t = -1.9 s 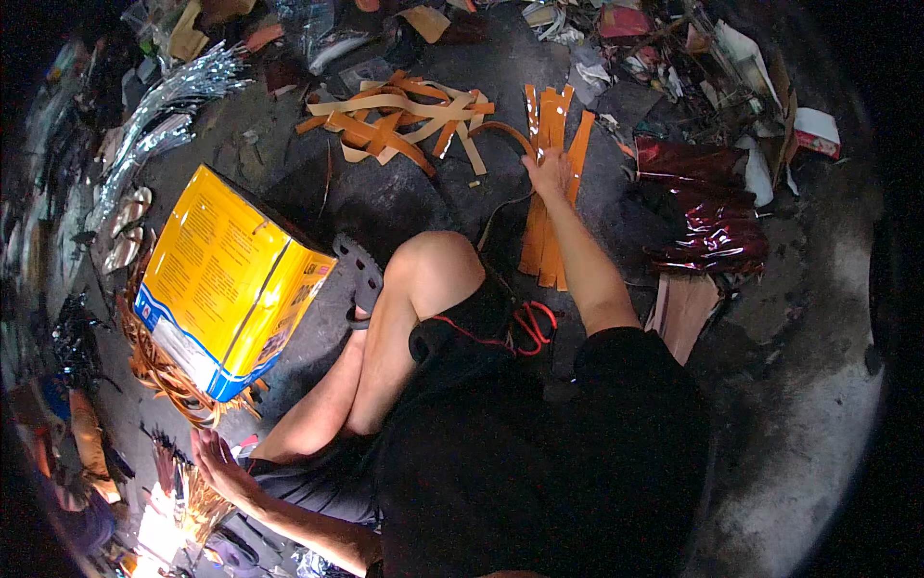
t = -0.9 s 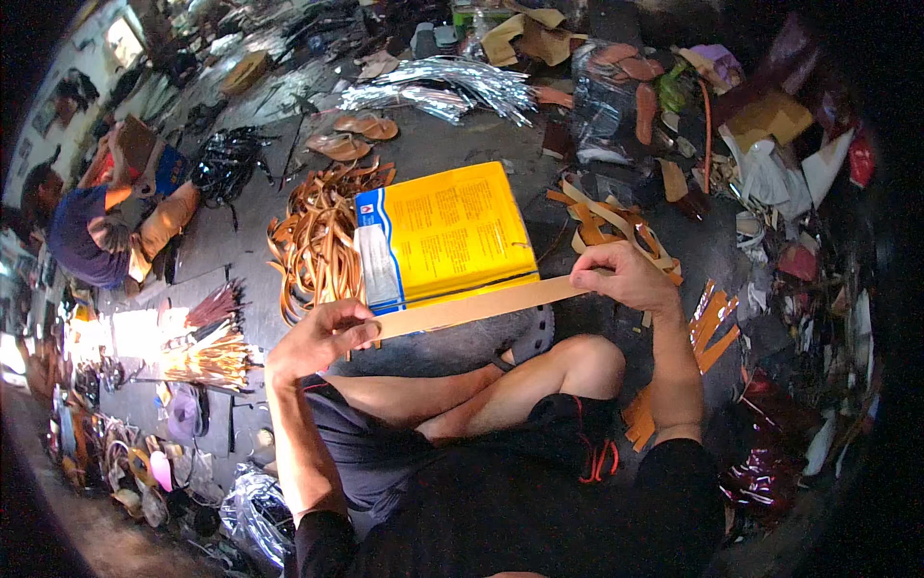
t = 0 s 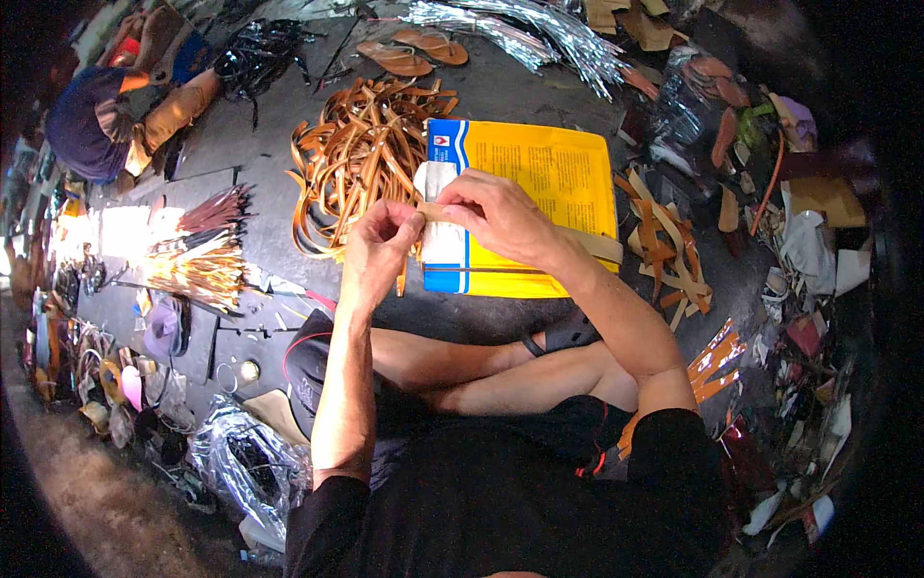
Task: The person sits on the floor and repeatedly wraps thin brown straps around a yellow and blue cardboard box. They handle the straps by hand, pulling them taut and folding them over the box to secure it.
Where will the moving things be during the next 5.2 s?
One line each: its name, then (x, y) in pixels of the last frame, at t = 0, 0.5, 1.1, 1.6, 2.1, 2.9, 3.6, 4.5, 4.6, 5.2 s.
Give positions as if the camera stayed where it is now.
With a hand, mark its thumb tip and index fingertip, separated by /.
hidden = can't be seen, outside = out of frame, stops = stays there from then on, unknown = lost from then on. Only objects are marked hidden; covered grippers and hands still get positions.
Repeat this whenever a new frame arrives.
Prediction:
brown strap with tan backing: (556, 237) (548, 243) (546, 240) (547, 241) (542, 241) (508, 236) (462, 226) (425, 215) stops
left hand: (422, 216)/(418, 220) (417, 209)/(419, 214) (419, 214)/(421, 216) (404, 214)/(408, 217) (373, 213)/(380, 218) (388, 215)/(390, 222) (407, 211)/(412, 220) (403, 208)/(412, 221) (407, 210)/(415, 223) (382, 212)/(386, 220)
right hand: (448, 213)/(446, 203) (449, 223)/(444, 212) (440, 223)/(443, 211) (447, 226)/(443, 213) (440, 223)/(440, 212) (441, 227)/(442, 216) (439, 227)/(440, 215) (434, 232)/(439, 220) (435, 232)/(440, 220) (447, 227)/(449, 219)

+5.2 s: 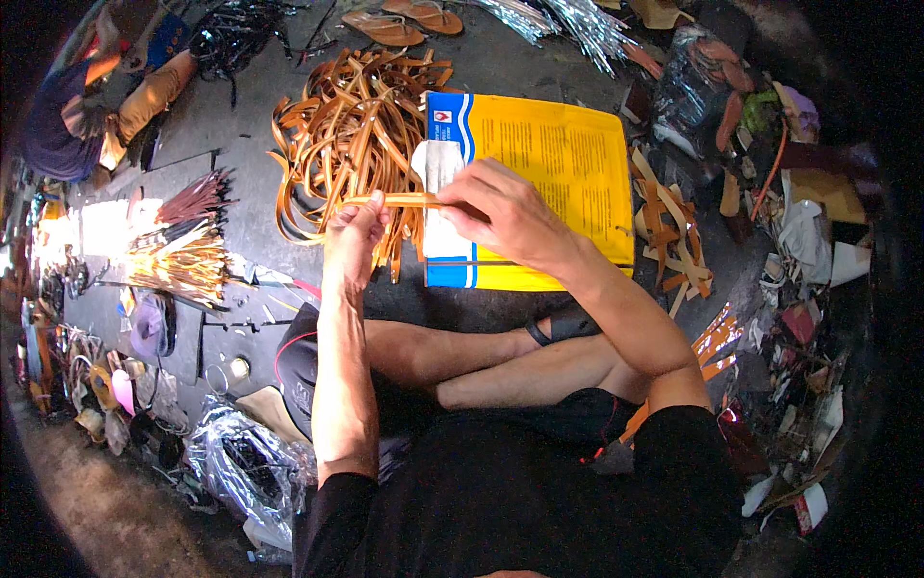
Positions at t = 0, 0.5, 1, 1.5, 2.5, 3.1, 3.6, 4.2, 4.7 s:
brown strap with tan backing: (424, 199) (413, 202) (395, 213) (416, 209) (419, 211) (395, 214) (367, 218) (339, 252) hidden
left hand: (375, 194)/(380, 203) (350, 199)/(352, 206) (331, 203)/(329, 198) (423, 207)/(419, 199) (437, 206)/(420, 196) (410, 205)/(418, 206) (376, 208)/(386, 206) (291, 206)/(291, 180) (310, 200)/(309, 173)
right hand: (452, 213)/(455, 204) (456, 212)/(459, 202) (459, 214)/(458, 201) (475, 230)/(468, 219) (491, 238)/(480, 220) (480, 242)/(475, 213) (454, 233)/(442, 196) (502, 354)/(506, 322) (664, 317)/(662, 318)

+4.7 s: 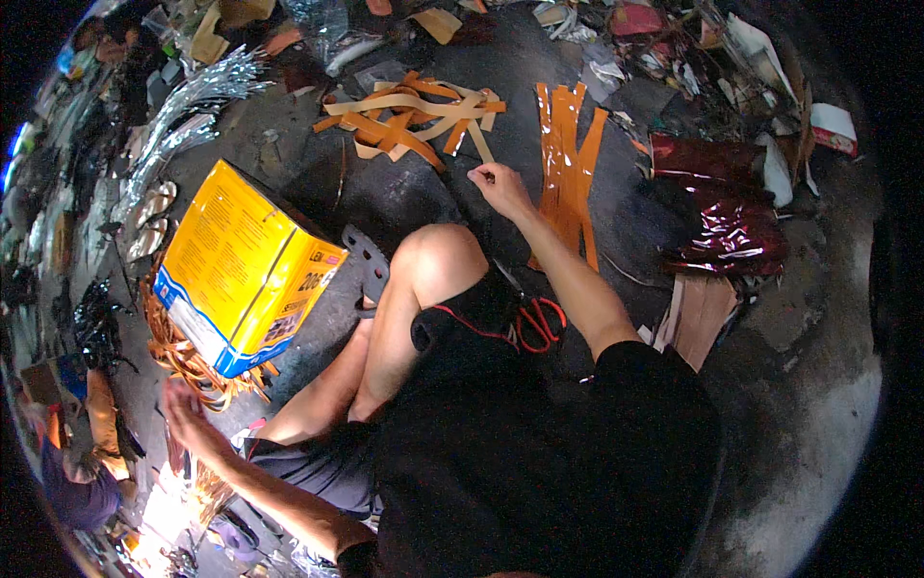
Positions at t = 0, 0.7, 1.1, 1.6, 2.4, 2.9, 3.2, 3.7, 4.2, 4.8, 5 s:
brown strap with tan backing: hidden (404, 99) (292, 218) (306, 298) (236, 276) (164, 300) (268, 235) (226, 284) (242, 264) (237, 273) (236, 272)
left hand: (170, 399)/(165, 385) (205, 403)/(201, 389) (294, 273)/(304, 262) (281, 321)/(290, 310) (188, 344)/(190, 334) (230, 340)/(245, 307) (243, 372)/(252, 366) (197, 348)/(205, 348) (196, 340)/(201, 340) stops
right hand: (463, 172)/(470, 172) (404, 106)/(406, 108) (318, 255)/(317, 248) (314, 291)/(318, 290) (290, 156)/(292, 146) (131, 289)/(131, 283) (329, 71)/(327, 66) (241, 227)/(229, 217) (198, 326)/(191, 324) (204, 342)/(198, 334) (201, 338)/(196, 332)

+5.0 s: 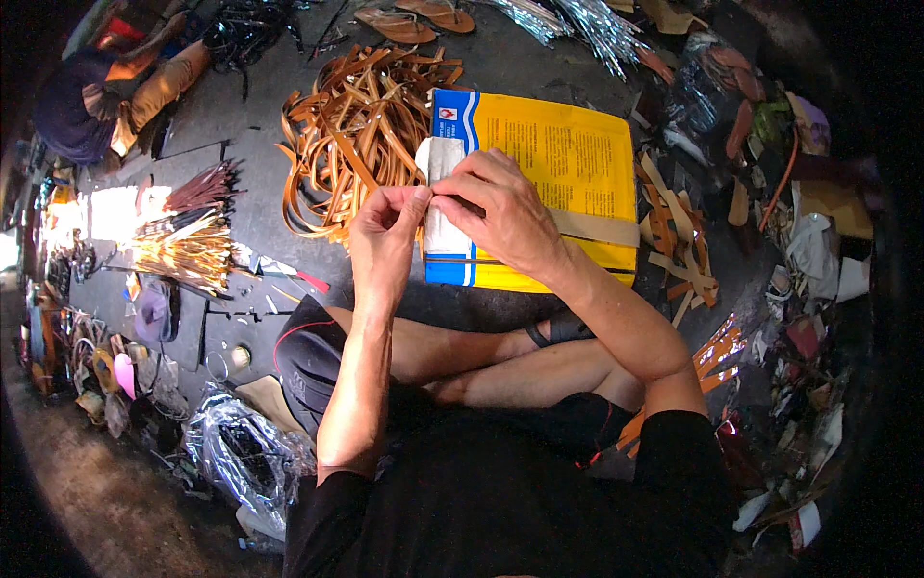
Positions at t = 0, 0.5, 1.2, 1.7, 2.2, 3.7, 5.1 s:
brown strap with tan backing: (560, 223) (557, 221) (553, 220) (529, 219) (507, 217) (432, 208) (391, 207)
left hand: (420, 193)/(422, 194) (405, 196)/(412, 197) (365, 200)/(377, 199) (407, 201)/(415, 209) (384, 203)/(387, 209) (409, 200)/(419, 211) (343, 213)/(346, 217)

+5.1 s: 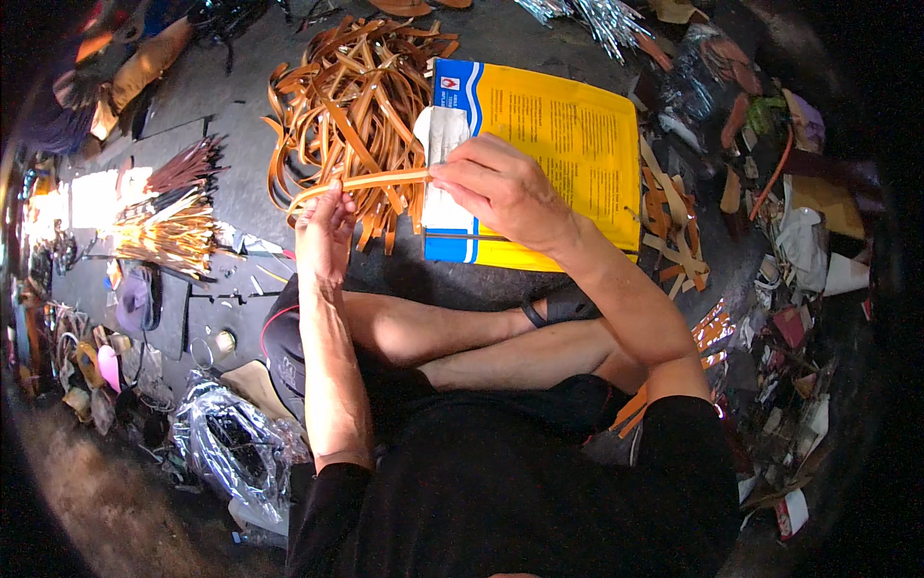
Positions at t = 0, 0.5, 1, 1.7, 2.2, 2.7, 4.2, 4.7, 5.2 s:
brown strap with tan backing: (387, 179) (357, 228) (448, 308) (433, 298) (358, 133) hidden hidden hidden hidden
brown strap with tan backing: hidden hidden hidden hidden hidden (665, 241) (557, 196) (575, 199) (573, 202)
left hand: (334, 186)/(337, 190) (301, 222)/(302, 203) (400, 287)/(408, 262) (410, 287)/(408, 259) (333, 99)/(339, 63) (354, 237)/(357, 215) (443, 181)/(443, 179) (415, 171)/(413, 173) (420, 163)/(422, 169)
right hand: (451, 191)/(447, 178) (454, 237)/(458, 194) (439, 340)/(452, 292) (442, 310)/(445, 299) (494, 334)/(515, 288) (656, 245)/(660, 233) (701, 210)/(720, 200) (455, 173)/(455, 158) (461, 173)/(453, 163)

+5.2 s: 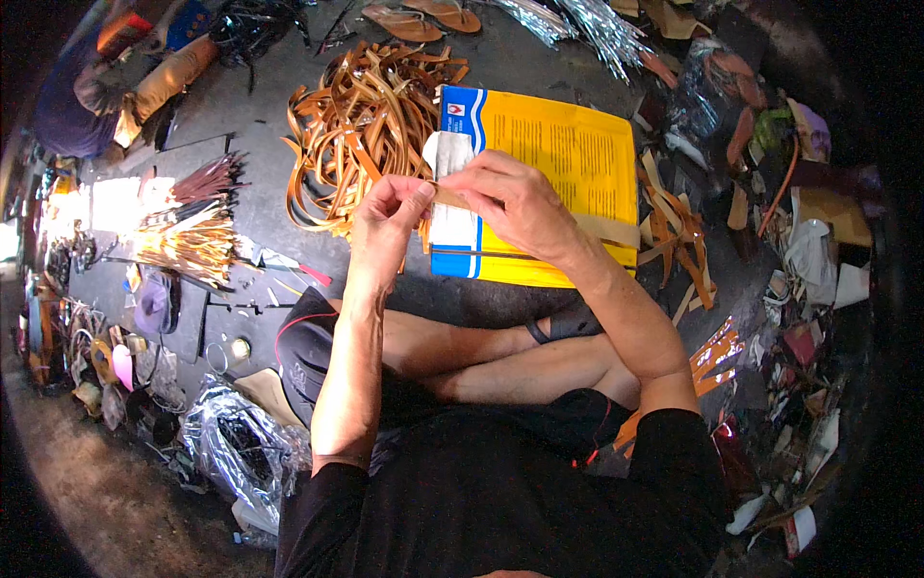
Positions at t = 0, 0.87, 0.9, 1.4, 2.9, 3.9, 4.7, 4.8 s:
brown strap with tan backing: (570, 221) (563, 223) (563, 221) (562, 220) (534, 217) (500, 238) (471, 231) (468, 229)
left hand: (427, 186)/(430, 191) (420, 191)/(425, 194) (418, 190)/(423, 193) (390, 191)/(395, 193) (398, 188)/(400, 194) (421, 218)/(427, 231) (400, 218)/(403, 225) (395, 212)/(399, 219)
right hand: (464, 196)/(457, 186) (455, 208)/(454, 195) (456, 206)/(455, 194) (458, 204)/(458, 192) (456, 205)/(455, 192) (454, 239)/(458, 226) (454, 239)/(453, 227) (454, 232)/(454, 220)

